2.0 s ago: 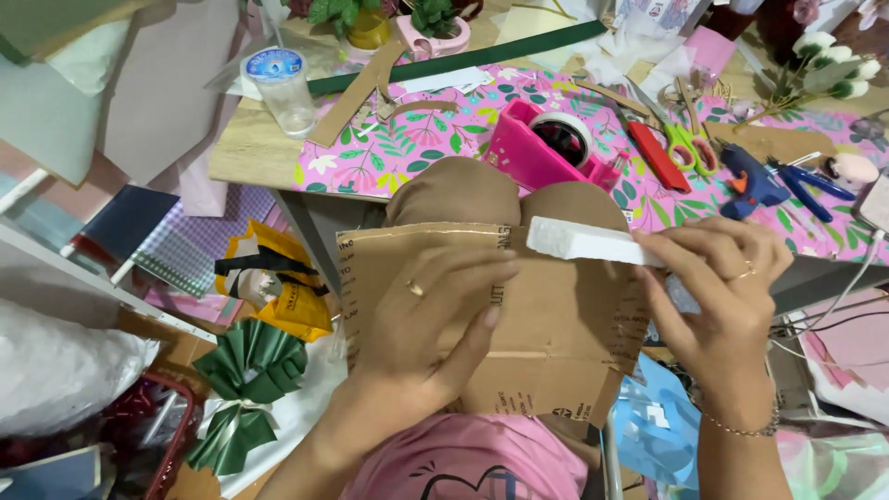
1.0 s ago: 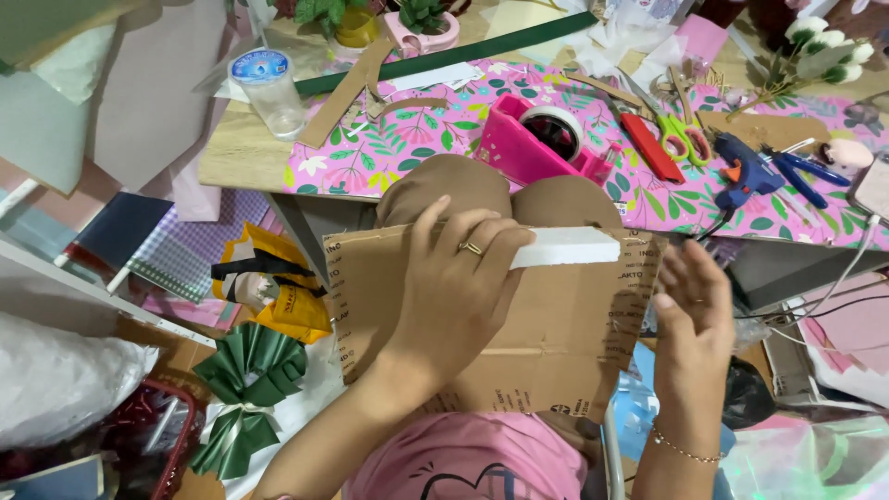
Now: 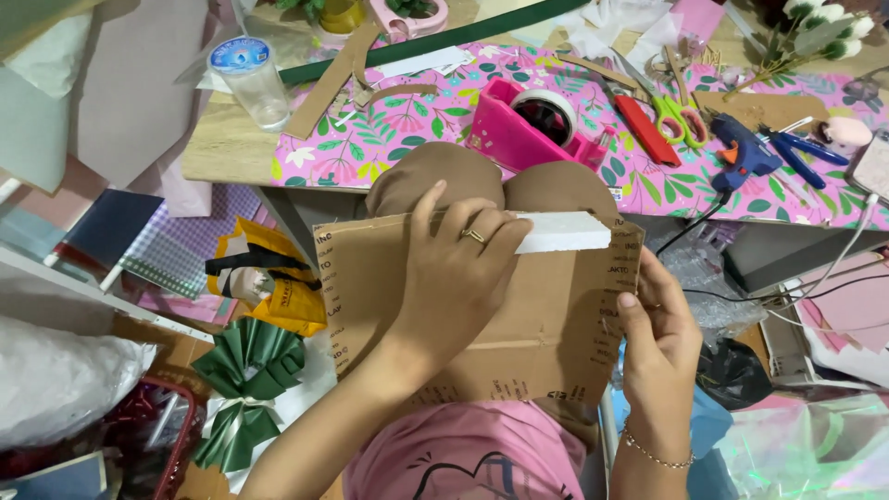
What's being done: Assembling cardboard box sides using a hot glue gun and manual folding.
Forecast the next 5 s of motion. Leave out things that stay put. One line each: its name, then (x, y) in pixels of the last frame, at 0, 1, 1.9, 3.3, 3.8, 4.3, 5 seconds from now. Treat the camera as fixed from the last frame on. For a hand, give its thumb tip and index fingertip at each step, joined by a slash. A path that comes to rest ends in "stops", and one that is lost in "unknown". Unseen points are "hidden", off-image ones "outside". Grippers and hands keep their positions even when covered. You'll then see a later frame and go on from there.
brown cardboard box piece: (483, 312) (480, 317) (477, 320) (465, 329) (547, 324) (564, 342) (563, 333)
white foam block: (558, 232) (556, 236) (549, 238) (550, 237) (621, 251) (617, 257) (600, 256)
left hand: (512, 246)/(526, 219) (514, 246)/(526, 217) (511, 244)/(522, 215) (320, 282)/(364, 275) (451, 364)/(476, 301) (482, 396)/(524, 330) (515, 408)/(514, 275)
right hand: (624, 304)/(634, 251) (578, 305)/(604, 247) (617, 309)/(618, 247) (594, 273)/(609, 222) (663, 289)/(685, 245) (653, 293)/(688, 255) (631, 303)/(678, 258)

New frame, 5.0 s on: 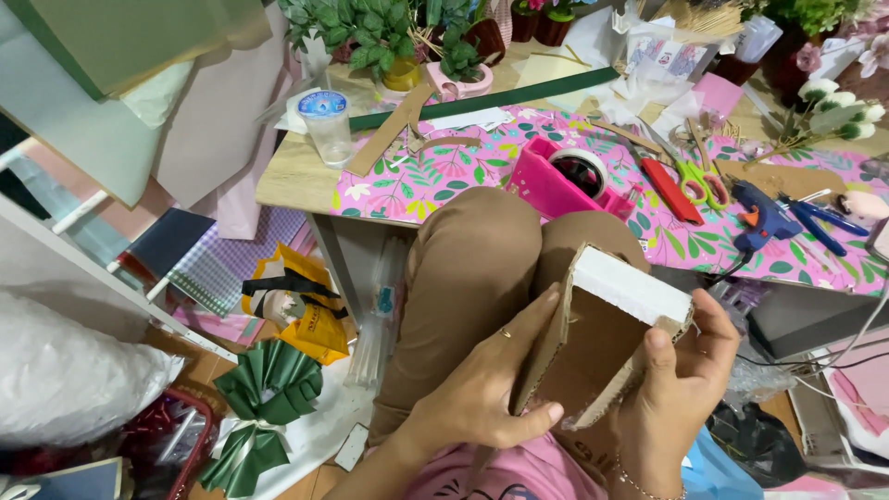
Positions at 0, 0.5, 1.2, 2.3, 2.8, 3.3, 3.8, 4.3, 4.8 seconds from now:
brown cardboard box piece: (594, 354) (580, 335) (573, 327) (581, 334) (599, 384) (617, 393) stops
white foam block: (631, 287) (603, 279) (588, 280) (609, 291) (631, 341) (643, 356) stops
left hand: (550, 416)/(555, 296) (576, 398)/(543, 287) (592, 393)/(544, 291) (577, 392)/(573, 308) (596, 384)/(590, 273) (613, 406)/(602, 296) (610, 395)/(600, 294) stops
right hand: (658, 333)/(700, 298) (620, 344)/(677, 306) (599, 346)/(656, 308) (621, 357)/(698, 307) (660, 417)/(746, 335) (670, 439)/(737, 328) (651, 412)/(731, 325) (660, 413)/(719, 344) (662, 411)/(712, 348)

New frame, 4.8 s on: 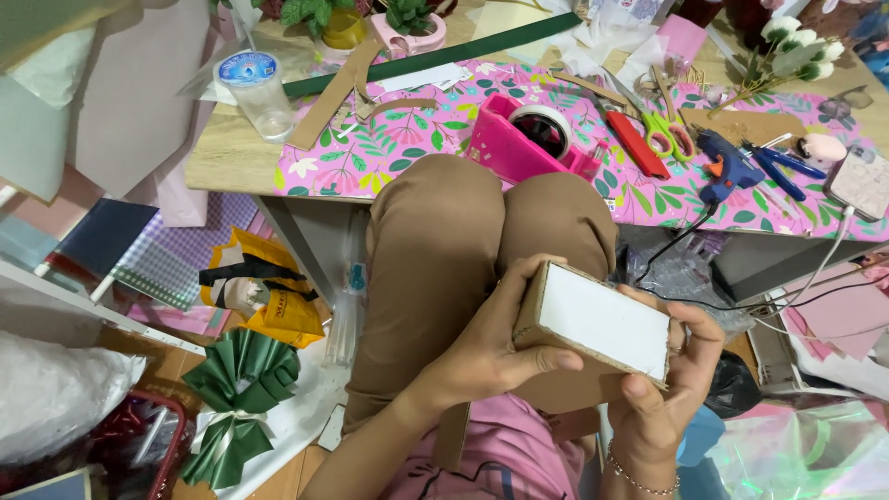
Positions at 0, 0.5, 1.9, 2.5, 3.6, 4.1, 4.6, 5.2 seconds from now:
brown cardboard box piece: (583, 365) (582, 365) (491, 277) (530, 298) (589, 229) (540, 182) (575, 178) (595, 189)
white foam block: (603, 321) (600, 319) hidden (417, 242) hidden hidden hidden hidden
blue hot glue gun: (728, 165) (728, 165) (728, 165) (728, 165) (728, 165) (728, 165) (741, 156) (836, 337)
left hand: (578, 371)/(566, 267) (575, 366)/(561, 266) (361, 269)/(379, 247) (416, 299)/(402, 244) (462, 300)/(432, 279) (456, 269)/(404, 231) (482, 270)/(451, 228) (493, 292)/(485, 249)
right hand: (630, 378)/(678, 307) (624, 375)/(674, 305) (799, 339)/(768, 368) (651, 378)/(651, 338) (618, 311)/(630, 272) (729, 185)/(740, 201) (740, 173)/(730, 182) (784, 358)/(771, 330)

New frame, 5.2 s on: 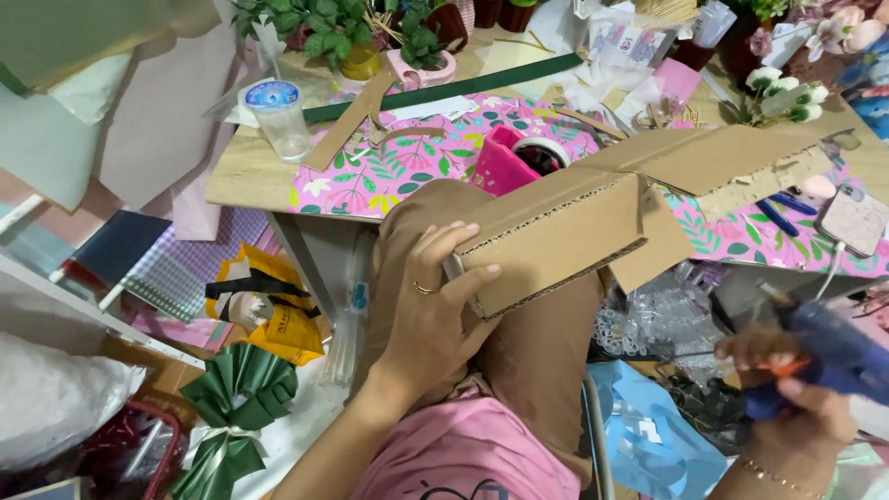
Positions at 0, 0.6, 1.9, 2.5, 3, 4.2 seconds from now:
brown cardboard box piece: (604, 215) (609, 216) (611, 223) (609, 218) (609, 219) (611, 248)
blue hot glue gun: (831, 354) (654, 368) (685, 351) (719, 349) (737, 348) (861, 430)
left hand: (504, 310)/(499, 268) (494, 318)/(500, 288) (493, 317)/(498, 286) (491, 314)/(495, 284) (492, 312)/(497, 282) (503, 303)/(477, 237)
right hand: (790, 386)/(776, 358) (643, 399)/(651, 348) (685, 391)/(682, 358) (692, 377)/(695, 347) (695, 375)/(695, 350) (764, 422)/(772, 384)

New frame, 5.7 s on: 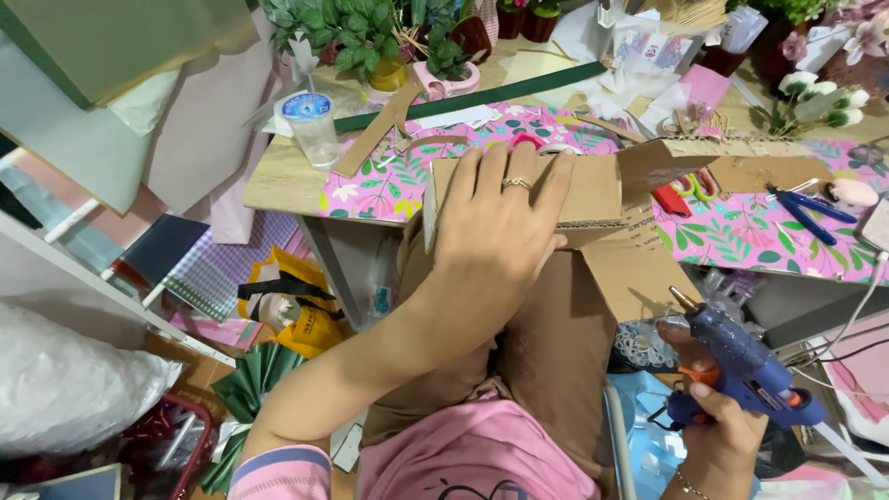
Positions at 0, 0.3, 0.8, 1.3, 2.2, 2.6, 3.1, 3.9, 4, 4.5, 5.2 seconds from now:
brown cardboard box piece: (590, 201) (597, 198) (595, 219) (579, 214) (588, 252) (587, 252) (589, 248) stops
blue hot glue gun: (743, 367) (756, 371) (759, 375) (782, 407) (749, 406) (779, 402) (825, 400) (853, 401) (857, 405) (860, 400) (852, 391)
left hand: (562, 233)/(564, 143) (581, 240)/(558, 123) (560, 245)/(543, 159) (536, 246)/(537, 155) (535, 262)/(539, 211) (534, 256)/(540, 209) (534, 257)/(543, 207) (530, 262)/(545, 213) (530, 261)/(544, 213) (535, 260)/(548, 210) (539, 258)/(550, 209)
right hand: (701, 399)/(704, 369) (707, 401)/(708, 360) (711, 405)/(710, 373) (719, 433)/(721, 394) (699, 434)/(721, 396) (722, 430)/(743, 389) (760, 429)/(771, 410) (779, 423)/(795, 406) (785, 428)/(807, 394) (786, 422)/(805, 396) (785, 415)/(798, 388)

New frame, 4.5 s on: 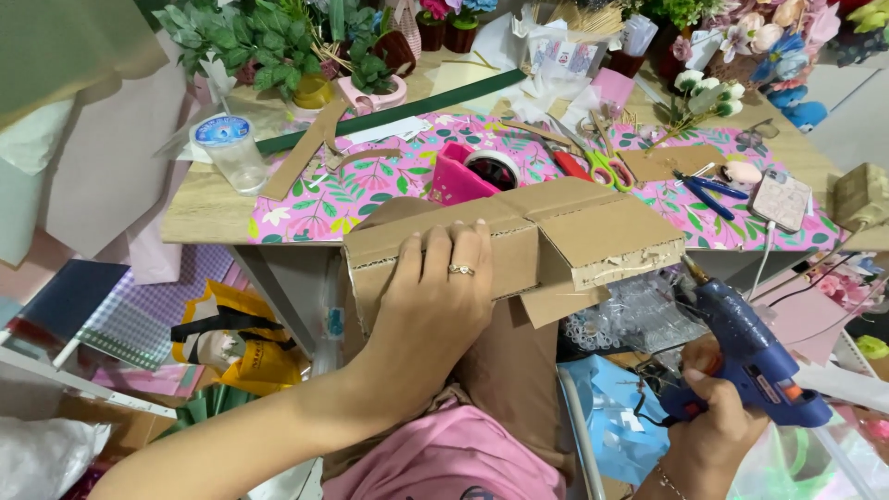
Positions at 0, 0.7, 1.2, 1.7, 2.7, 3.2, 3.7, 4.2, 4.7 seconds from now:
brown cardboard box piece: (514, 243) (514, 242) (515, 253) (528, 332) (490, 324) (493, 331) (488, 323) (475, 330) (474, 329)
blue hot glue gun: (750, 350) (745, 343) (697, 224) (669, 187) (617, 197) stops
left hand: (464, 262)/(468, 212) (467, 260)/(470, 211) (492, 304)/(461, 216) (481, 369)/(464, 299) (473, 397)/(420, 328) (410, 409)/(427, 341) (471, 326)/(439, 254) (466, 292)/(447, 236) (478, 296)/(454, 233)
right hand: (704, 380)/(716, 354) (703, 374)/(711, 347) (680, 217)/(675, 216) (671, 196)/(685, 211) (513, 380)/(533, 338) (531, 334)/(518, 338) (512, 355)/(507, 332) (513, 354)/(519, 293) (494, 358)/(512, 294)

